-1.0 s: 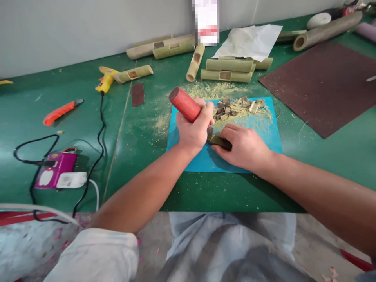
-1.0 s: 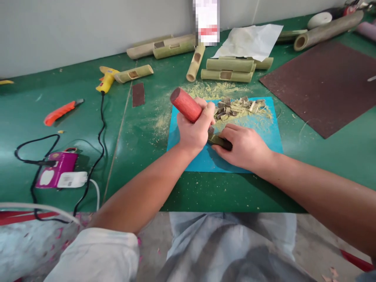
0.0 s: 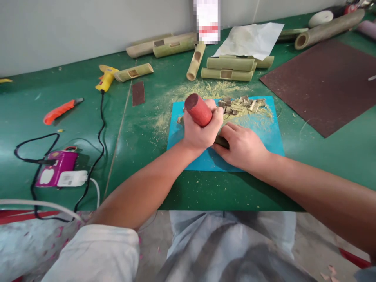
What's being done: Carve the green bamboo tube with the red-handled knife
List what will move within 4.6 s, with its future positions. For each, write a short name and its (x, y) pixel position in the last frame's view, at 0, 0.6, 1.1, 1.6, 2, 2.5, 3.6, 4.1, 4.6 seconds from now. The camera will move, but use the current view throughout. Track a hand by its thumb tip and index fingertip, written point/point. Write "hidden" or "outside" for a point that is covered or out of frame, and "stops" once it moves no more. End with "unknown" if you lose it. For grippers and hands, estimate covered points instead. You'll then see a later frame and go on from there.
red-handled carving knife: (201, 114) (197, 107) (198, 110) (194, 101) (196, 107) (204, 106) (175, 100) (193, 108) (199, 96)
left hand: (198, 106)/(186, 128) (197, 96)/(186, 120) (196, 102)/(186, 124) (192, 100)/(178, 125) (195, 97)/(184, 121) (197, 112)/(185, 125) (189, 92)/(176, 122) (200, 105)/(185, 128) (201, 108)/(187, 121)

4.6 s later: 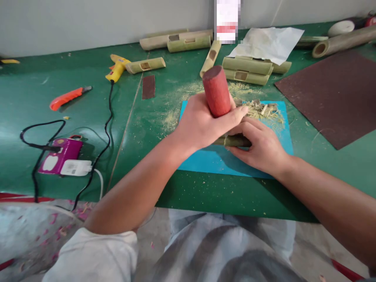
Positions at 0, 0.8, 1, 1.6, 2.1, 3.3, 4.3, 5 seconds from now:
red-handled carving knife: (219, 99) (194, 129) (194, 133) (194, 139) (185, 144) (185, 145) (184, 145) (190, 140)
dark green bamboo tube: (228, 141) (223, 145) (224, 145) (225, 145) (221, 146) (221, 147) (220, 146) (225, 146)
left hand: (219, 111)/(203, 123) (194, 140)/(192, 137) (195, 144)/(193, 141) (198, 151)/(196, 147) (188, 144)/(187, 152) (192, 144)/(189, 151) (190, 141)/(185, 148) (196, 144)/(194, 148)
right hand: (202, 144)/(202, 141) (203, 148)/(198, 143) (205, 149)/(198, 144) (204, 151)/(199, 145) (200, 151)/(198, 146) stops

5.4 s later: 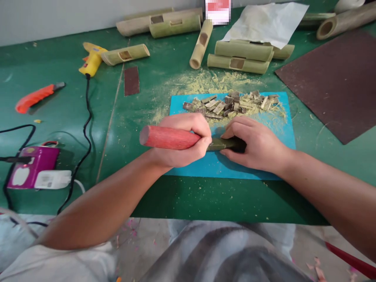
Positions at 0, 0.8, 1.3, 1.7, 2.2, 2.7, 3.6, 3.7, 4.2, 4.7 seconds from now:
red-handled carving knife: (177, 139) (189, 143) (178, 147) (185, 144) (190, 152) (187, 147) (191, 156) (192, 151) (189, 124) (190, 119)
dark green bamboo tube: (220, 144) (226, 144) (220, 144) (225, 144) (226, 143) (224, 145) (231, 141) (231, 140) (226, 142) (226, 144)
left hand: (184, 137)/(180, 149) (196, 150)/(192, 150) (183, 142)/(180, 153) (193, 146)/(191, 150) (194, 147)/(192, 156) (191, 146)/(186, 153) (202, 164)/(200, 156) (200, 161)/(199, 152) (194, 124)/(191, 137) (193, 118)/(190, 132)
right hand: (198, 150)/(198, 145) (196, 149)/(198, 146) (197, 150)/(199, 146) (197, 149)/(199, 146) (197, 149)/(199, 146) (198, 149)/(200, 146) (210, 141)/(213, 142) (211, 139)/(215, 143) (211, 136)/(212, 140) (210, 137)/(211, 140)

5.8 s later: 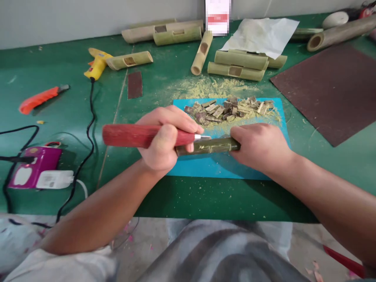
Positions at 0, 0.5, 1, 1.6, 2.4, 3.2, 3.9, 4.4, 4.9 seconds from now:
red-handled carving knife: (155, 136) (183, 148) (186, 151) (169, 141) (175, 142) (181, 144) (178, 141) (182, 118) (215, 136)
dark green bamboo tube: (219, 145) (222, 146) (222, 148) (217, 147) (216, 147) (218, 145) (218, 146) (220, 142) (243, 163)
left hand: (154, 123)/(170, 137) (194, 151)/(188, 151) (192, 148)/(187, 157) (183, 139)/(179, 148) (181, 138)/(175, 149) (188, 142)/(184, 150) (188, 140)/(182, 149) (189, 125)/(181, 118) (220, 153)/(217, 128)
right hand: (208, 144)/(210, 146) (194, 152)/(202, 148) (195, 152)/(199, 149) (194, 151)/(199, 148) (193, 151)/(200, 149) (192, 152)/(200, 148) (193, 151)/(199, 148) (189, 153)/(189, 131) (192, 150)/(187, 140)

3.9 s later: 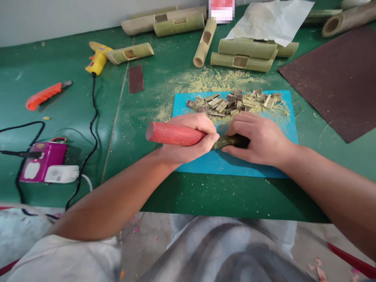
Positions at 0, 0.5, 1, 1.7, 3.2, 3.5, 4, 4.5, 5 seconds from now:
red-handled carving knife: (182, 136) (185, 111) (222, 130) (310, 96) (301, 105) (284, 121) (272, 135) (267, 135) (276, 143)
dark green bamboo tube: (223, 142) (227, 137) (253, 159) (231, 142) (232, 139) (233, 142) (232, 145) stops
left hand: (192, 135)/(186, 145) (194, 118)/(185, 111) (228, 149)/(224, 121) (184, 150)/(186, 148) (186, 145)/(187, 141) (180, 146)/(188, 143) (189, 147)/(195, 142) (189, 146)/(198, 139) (192, 146)/(195, 141)
right hand: (197, 147)/(203, 144) (193, 149)/(193, 126) (196, 145)/(191, 135) (227, 109)/(228, 107) (225, 120)/(232, 115) (212, 137)/(219, 128) (203, 145)/(206, 143) (204, 143)/(203, 143) (206, 146)/(204, 148)

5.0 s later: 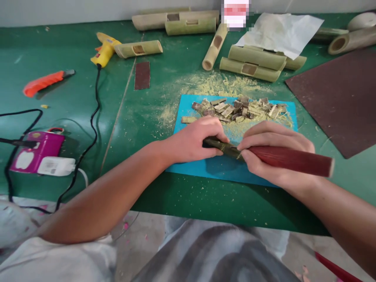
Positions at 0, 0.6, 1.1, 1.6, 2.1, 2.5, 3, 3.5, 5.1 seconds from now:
red-handled carving knife: (281, 158) (271, 155) (271, 151) (291, 161) (273, 154) (272, 153) (273, 159) (314, 162) (274, 155)
right hand: (210, 153)/(209, 155) (208, 152)/(205, 154) (209, 153)/(207, 152) (216, 150)/(214, 155) (210, 151)/(208, 153) (210, 150)/(207, 152) (211, 152)/(210, 157) (224, 149)/(225, 154) (210, 152)/(208, 153)

